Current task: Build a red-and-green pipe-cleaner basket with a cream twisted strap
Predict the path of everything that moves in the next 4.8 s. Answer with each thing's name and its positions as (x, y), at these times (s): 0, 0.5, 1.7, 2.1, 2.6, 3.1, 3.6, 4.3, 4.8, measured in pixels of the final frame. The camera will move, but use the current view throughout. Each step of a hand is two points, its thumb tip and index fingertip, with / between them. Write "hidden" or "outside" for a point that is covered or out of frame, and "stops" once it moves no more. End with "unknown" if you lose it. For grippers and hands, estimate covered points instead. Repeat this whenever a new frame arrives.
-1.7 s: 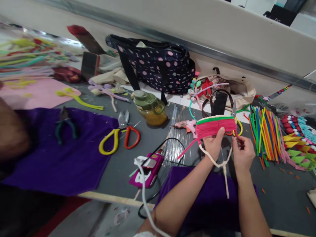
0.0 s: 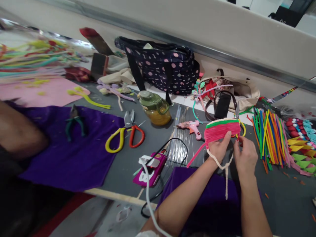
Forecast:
red-and-green pipe-cleaner basket with cream strap: (222, 132) (219, 128) (219, 128) (221, 127) (222, 127) (230, 132) (232, 132) (245, 132) (242, 132)
left hand: (229, 132)/(230, 132) (226, 128)/(226, 130) (226, 129)/(227, 132) (225, 127)/(227, 132) (226, 127)/(226, 132) (235, 135)/(235, 137) (229, 133)/(230, 138) (226, 131)/(225, 124) (220, 126)/(220, 126)
right hand: (237, 142)/(238, 138) (245, 140)/(240, 141) (237, 141)/(237, 143) (242, 144)/(242, 149) (247, 138)/(242, 140) (245, 141)/(244, 144) (246, 142)/(247, 146) (258, 143)/(257, 147) (256, 143)/(256, 148)

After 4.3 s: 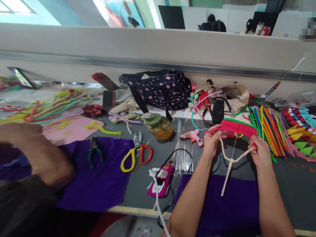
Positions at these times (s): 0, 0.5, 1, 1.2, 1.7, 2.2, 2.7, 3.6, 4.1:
red-and-green pipe-cleaner basket with cream strap: (238, 129) (236, 130) (236, 130) (234, 130) (234, 130) (231, 131) (232, 131) (229, 132) (228, 131)
left hand: (221, 132)/(220, 126) (215, 129)/(216, 129) (215, 128)/(216, 130) (214, 128)/(215, 130) (214, 129)/(214, 131) (212, 128)/(212, 131) (212, 127)/(212, 130) (214, 126)/(215, 130) (208, 125)/(213, 129)
right hand: (252, 137)/(254, 141) (250, 138)/(252, 142) (250, 138)/(253, 143) (249, 138)/(252, 142) (246, 136)/(248, 137) (241, 137)/(244, 134) (241, 134)/(244, 132) (235, 127)/(235, 120) (214, 125)/(215, 125)

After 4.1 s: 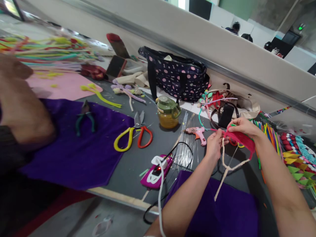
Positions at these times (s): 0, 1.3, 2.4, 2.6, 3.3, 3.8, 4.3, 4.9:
red-and-green pipe-cleaner basket with cream strap: (240, 140) (246, 141) (235, 129) (237, 128) (242, 131) (247, 144) (250, 145) (252, 146)
left hand: (222, 128)/(224, 134) (230, 137)/(231, 136) (224, 134)/(226, 134) (224, 135)/(225, 135) (232, 137)/(231, 141) (235, 145)/(230, 149) (235, 143)/(233, 147) (237, 143)/(234, 148)
right hand: (229, 130)/(228, 130) (231, 131)/(232, 131) (251, 150)/(253, 148) (240, 154)/(242, 148) (255, 153)/(251, 148) (261, 150)/(258, 152) (264, 151)/(260, 154) (268, 153)/(264, 156)

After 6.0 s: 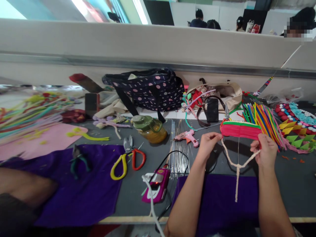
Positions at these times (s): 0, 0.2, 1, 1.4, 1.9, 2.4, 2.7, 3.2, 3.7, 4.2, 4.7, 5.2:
left hand: (222, 135)/(222, 138) (221, 136)/(221, 138) (226, 136)/(221, 136) (222, 136)/(221, 138) (223, 137)/(223, 138) (225, 134)/(219, 134) (230, 140)/(220, 134) (220, 138)/(219, 137) (220, 137)/(222, 140) (222, 139)/(221, 140) (222, 133)/(218, 131) (224, 136)/(219, 139)
right hand: (259, 134)/(257, 138) (259, 134)/(258, 139) (261, 134)/(258, 138) (258, 134)/(256, 139) (259, 133)/(257, 139) (258, 134)/(256, 139) (255, 136)/(253, 140) (253, 138)/(251, 140) (256, 136)/(254, 140) (259, 133)/(256, 141) (262, 134)/(259, 140) (258, 137)/(255, 143)

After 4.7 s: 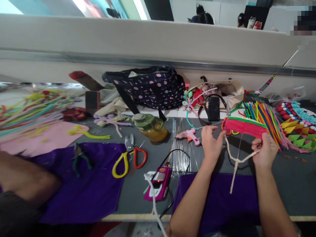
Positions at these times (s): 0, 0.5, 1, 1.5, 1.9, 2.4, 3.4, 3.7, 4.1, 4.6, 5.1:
left hand: (224, 132)/(219, 130) (226, 135)/(221, 138) (222, 134)/(219, 136) (221, 134)/(220, 136) (225, 134)/(223, 136) (225, 136)/(225, 138) (222, 134)/(223, 133) (223, 133)/(222, 131) (225, 135)/(223, 131) (227, 134)/(221, 132) (225, 135)/(221, 136)

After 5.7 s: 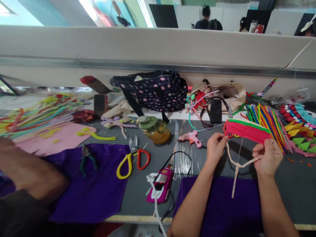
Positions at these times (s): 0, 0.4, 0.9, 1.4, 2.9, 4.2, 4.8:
left hand: (227, 137)/(227, 139) (228, 140)/(228, 142) (236, 142)/(225, 134) (229, 139)/(227, 138) (231, 137)/(225, 137) (228, 138)/(226, 140) (234, 140)/(225, 135)

